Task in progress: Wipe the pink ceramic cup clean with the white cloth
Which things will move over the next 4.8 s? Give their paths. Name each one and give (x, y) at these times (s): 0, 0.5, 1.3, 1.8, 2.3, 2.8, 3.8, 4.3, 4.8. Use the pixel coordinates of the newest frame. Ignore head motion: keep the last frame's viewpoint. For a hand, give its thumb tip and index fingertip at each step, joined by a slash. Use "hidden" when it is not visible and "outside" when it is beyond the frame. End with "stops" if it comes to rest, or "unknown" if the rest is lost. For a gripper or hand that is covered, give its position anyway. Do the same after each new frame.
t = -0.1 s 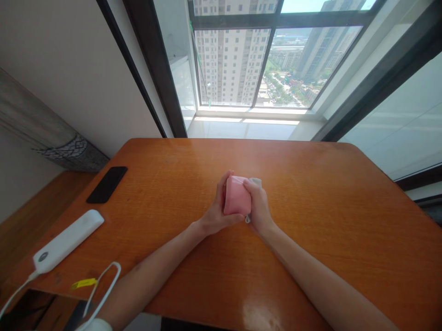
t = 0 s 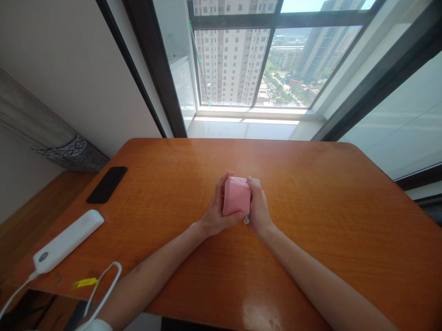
white cloth: (255, 184) (240, 202) (250, 191) (239, 202) (241, 205) (248, 193) (238, 209) (236, 211) (235, 210)
left hand: (243, 218)/(227, 173) (221, 193)/(237, 177) (221, 194)/(232, 174) (223, 191)/(237, 178) (226, 195)/(239, 181) (232, 203)/(235, 179) (226, 187)/(242, 183) (226, 187)/(241, 184) (223, 186)/(239, 182)
right hand: (249, 178)/(243, 194) (223, 202)/(241, 214) (236, 185)/(242, 202) (225, 200)/(241, 213) (221, 211)/(241, 218) (237, 192)/(242, 206) (222, 212)/(235, 219) (219, 215)/(230, 216) (217, 216)/(226, 212)

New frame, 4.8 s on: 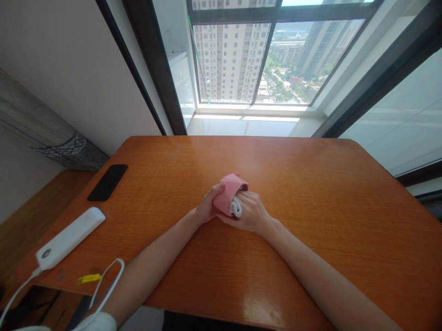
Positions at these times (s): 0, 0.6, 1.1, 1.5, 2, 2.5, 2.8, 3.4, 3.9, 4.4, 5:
pink ceramic cup: (229, 192) (232, 186) (236, 187) (236, 188) (234, 192) (233, 194) (232, 193) (236, 191) (238, 188) (235, 194) (235, 196)
white cloth: (235, 207) (245, 192) (252, 183) (252, 188) (250, 194) (243, 206) (239, 207) (245, 202) (254, 184) (251, 184) (251, 187)
left hand: (224, 183)/(240, 178) (226, 186)/(245, 183) (242, 206)/(236, 179) (242, 208)/(237, 179) (236, 208)/(241, 182) (228, 196)/(244, 197) (225, 189)/(243, 192) (224, 184)/(246, 193) (238, 205)/(244, 183) (238, 210)/(247, 183) (242, 222)/(246, 188)
right hand: (218, 212)/(227, 209) (223, 201)/(236, 205) (237, 183)/(233, 183) (232, 192)/(236, 195) (222, 213)/(236, 207) (219, 217)/(230, 210) (218, 215)/(229, 210) (219, 209)/(237, 210) (230, 188)/(237, 195) (229, 183)/(232, 189) (246, 177)/(244, 194)

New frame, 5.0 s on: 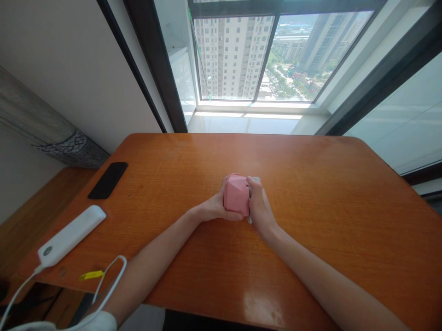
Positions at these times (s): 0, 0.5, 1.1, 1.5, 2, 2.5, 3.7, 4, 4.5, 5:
white cloth: (253, 186) (252, 189) (247, 201) (242, 209) (239, 216) (243, 207) (245, 200) (242, 205) (239, 212) (242, 211)
left hand: (244, 221)/(248, 187) (237, 226)/(248, 195) (231, 217)/(248, 193) (227, 208)/(246, 198) (227, 204)/(243, 195) (227, 194)/(245, 202) (236, 204)/(247, 199) (232, 200)/(244, 200) (232, 198)/(247, 199) (228, 192)/(250, 192)
right hand: (248, 175)/(245, 193) (240, 189)/(242, 204) (227, 211)/(238, 216) (223, 218)/(237, 220) (225, 218)/(234, 221) (226, 208)/(239, 218) (228, 204)/(241, 216) (227, 210)/(240, 219) (221, 215)/(234, 218) (223, 211)/(235, 218)

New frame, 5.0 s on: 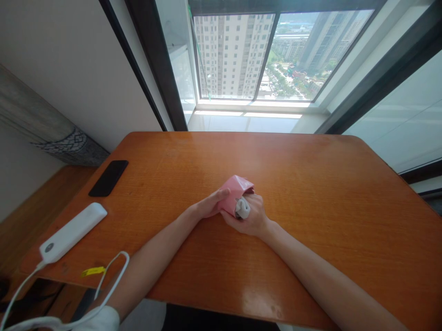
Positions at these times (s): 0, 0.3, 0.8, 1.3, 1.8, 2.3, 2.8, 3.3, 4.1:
white cloth: (242, 208) (242, 207) (242, 207) (242, 207) (246, 206) (252, 216) (245, 203) (250, 198) (239, 202)
left hand: (229, 189)/(250, 189) (231, 189)/(250, 190) (231, 189)/(250, 189) (232, 188)/(251, 190) (235, 193)/(248, 185) (245, 223)/(237, 174) (230, 198)/(243, 178) (239, 216)/(234, 174) (226, 197)/(235, 173)
right hand: (224, 208)/(236, 215) (224, 207)/(235, 214) (223, 207)/(235, 214) (223, 207)/(235, 215) (227, 201)/(243, 216) (247, 168)/(236, 185) (229, 199)/(243, 214) (254, 176)/(243, 195) (240, 186)/(242, 209)

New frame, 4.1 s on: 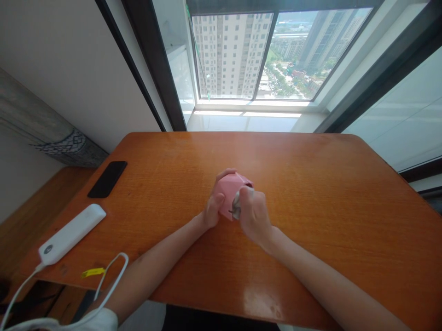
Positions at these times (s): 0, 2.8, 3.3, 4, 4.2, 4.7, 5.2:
white cloth: (238, 202) (246, 197) (241, 200) (242, 199) (248, 194) (244, 193) (241, 201)
left hand: (224, 198)/(234, 173) (221, 194)/(229, 170) (218, 187)/(233, 173) (217, 186)/(232, 173) (227, 202)/(220, 164) (222, 184)/(231, 168) (220, 184)/(232, 170)
right hand: (238, 186)/(241, 210) (236, 193)/(243, 212) (232, 198)/(240, 212) (229, 196)/(241, 213) (248, 166)/(243, 188) (240, 180)/(245, 203) (228, 199)/(242, 214)

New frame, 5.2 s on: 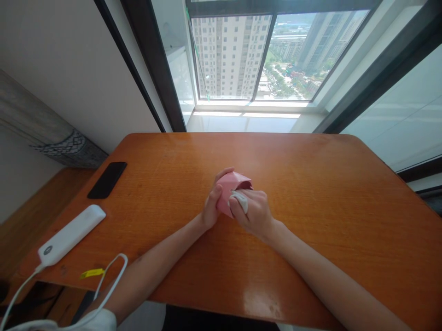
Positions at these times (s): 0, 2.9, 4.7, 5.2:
pink ceramic cup: (231, 190) (230, 203) (221, 187) (221, 187)
white cloth: (240, 200) (224, 179) (239, 183) (222, 195)
left hand: (219, 185)/(232, 171) (219, 180)/(227, 183) (221, 186)/(217, 180) unknown
right hand: (226, 199)/(241, 214) (235, 182)/(217, 174) (236, 193)/(246, 169) (225, 207)/(221, 191)

